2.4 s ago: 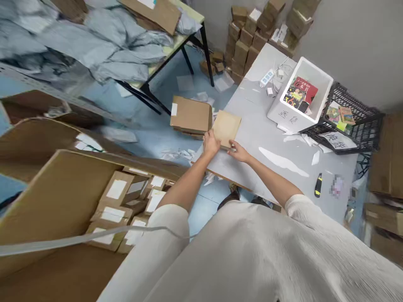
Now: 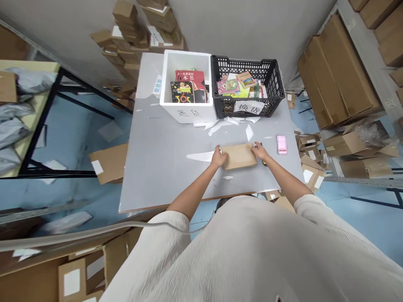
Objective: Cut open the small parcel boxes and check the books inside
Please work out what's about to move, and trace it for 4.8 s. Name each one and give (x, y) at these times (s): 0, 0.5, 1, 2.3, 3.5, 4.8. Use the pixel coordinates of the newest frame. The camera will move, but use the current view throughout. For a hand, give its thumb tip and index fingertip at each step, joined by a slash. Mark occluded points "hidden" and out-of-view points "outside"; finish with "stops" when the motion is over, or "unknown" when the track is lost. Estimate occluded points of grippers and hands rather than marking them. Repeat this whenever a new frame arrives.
small taped cardboard parcel: (239, 156) (238, 149) (238, 151) (239, 157) (239, 145) (236, 142)
left hand: (226, 155)/(220, 145) (224, 147)/(217, 142) (226, 150)/(222, 141) unknown

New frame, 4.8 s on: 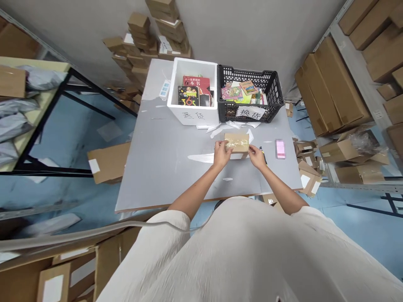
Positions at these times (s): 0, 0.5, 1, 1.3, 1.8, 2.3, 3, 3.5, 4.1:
small taped cardboard parcel: (237, 145) (237, 145) (232, 147) (238, 152) (241, 154) (239, 154) (240, 154) (241, 154) (237, 154)
black and yellow utility knife: (263, 156) (263, 156) (263, 156) (263, 156) (263, 156) (264, 155) (273, 156) (248, 152) (233, 156)
left hand: (231, 149)/(229, 142) (245, 149)/(245, 142) (219, 150)/(218, 142) (225, 157)/(223, 148) (234, 164)/(237, 156) (234, 167)/(237, 159) (234, 168)/(238, 161) (235, 171)/(241, 159) (236, 171)/(242, 160)
right hand: (247, 151)/(245, 146) (250, 151)/(247, 147) (243, 158)/(244, 148) (250, 159)/(252, 150) (265, 162)/(265, 158) (260, 162)/(263, 159) (270, 155)/(269, 158) (252, 152)/(250, 151) (242, 154)/(241, 154)

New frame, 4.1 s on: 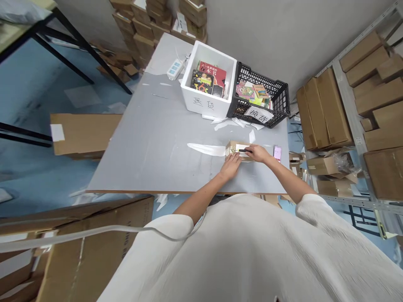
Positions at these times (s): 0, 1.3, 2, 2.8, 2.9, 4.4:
black and yellow utility knife: (244, 151) (250, 150) (276, 154) (278, 153) (277, 152) (272, 156)
left hand: (236, 168)/(243, 158) (235, 166)/(241, 160) (238, 163)/(240, 158) (245, 160)/(248, 154) stops
right hand: (246, 153)/(244, 152) (251, 153)/(251, 154) (272, 156)/(270, 156) (271, 157)/(267, 155) (269, 155)/(265, 155) (263, 159)/(261, 160)

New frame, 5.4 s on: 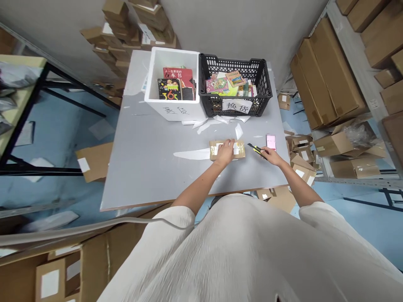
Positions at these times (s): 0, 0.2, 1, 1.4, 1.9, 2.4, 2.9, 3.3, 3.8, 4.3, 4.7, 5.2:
black and yellow utility knife: (258, 151) (257, 153) (252, 152) (256, 150) (250, 142) (239, 144) (241, 149) (245, 144) (249, 154) (255, 152) (252, 152) (252, 155)
left hand: (231, 151)/(234, 140) (229, 151)/(234, 140) (229, 152)/(234, 139) (229, 152)/(234, 140) (232, 153)/(233, 144) (223, 157)/(223, 150) (226, 151)/(226, 144) (233, 159)/(237, 145) (232, 161)/(238, 154) stops
right hand: (259, 151)/(259, 153) (257, 154)/(254, 152) (253, 155)/(250, 149) (256, 152)/(254, 147) (249, 145)/(249, 141) (238, 147)/(239, 144) (239, 152)/(241, 151) (243, 147)/(245, 146) (244, 151)/(246, 152) (256, 154)/(255, 154) (254, 152)/(251, 151) (252, 158)/(254, 160)

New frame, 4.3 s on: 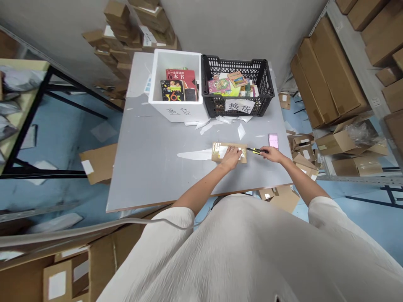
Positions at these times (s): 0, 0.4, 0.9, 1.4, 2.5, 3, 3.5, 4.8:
small taped cardboard parcel: (229, 153) (229, 153) (229, 152) (229, 152) (229, 152) (229, 153) (229, 153) (232, 145)
left hand: (235, 162)/(241, 154) (235, 162)/(241, 154) (235, 162)/(241, 154) (235, 161)/(241, 154) (234, 155)/(241, 144) (234, 153)/(240, 145) (234, 158)/(233, 147) (220, 159)/(215, 145)

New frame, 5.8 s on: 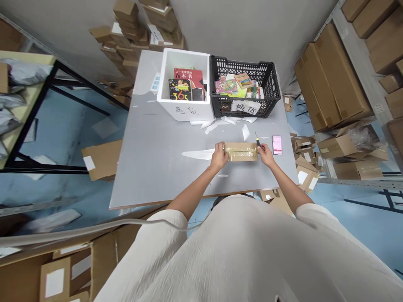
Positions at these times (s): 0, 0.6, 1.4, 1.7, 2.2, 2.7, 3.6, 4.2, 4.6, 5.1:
black and yellow utility knife: (258, 143) (246, 149) (239, 147) (238, 147) (237, 147) (238, 147) (249, 148) (268, 146) (270, 150) (273, 156)
left hand: (226, 153)/(226, 145) (228, 161)/(234, 154) (228, 161)/(233, 155) (228, 161)/(233, 154) (227, 157)/(232, 153) (228, 157)/(233, 152) (226, 158)/(232, 153) (225, 159)/(231, 154) (239, 156)/(238, 151) (246, 155)/(247, 149)
right hand: (257, 146)/(257, 145) (246, 149)/(246, 151) (239, 147)/(239, 149) (239, 146)/(239, 149) (238, 147)/(240, 150) (239, 148)/(240, 150) (251, 148)/(251, 150) (269, 147)/(268, 149) (274, 150)/(274, 155) (274, 157)/(274, 160)

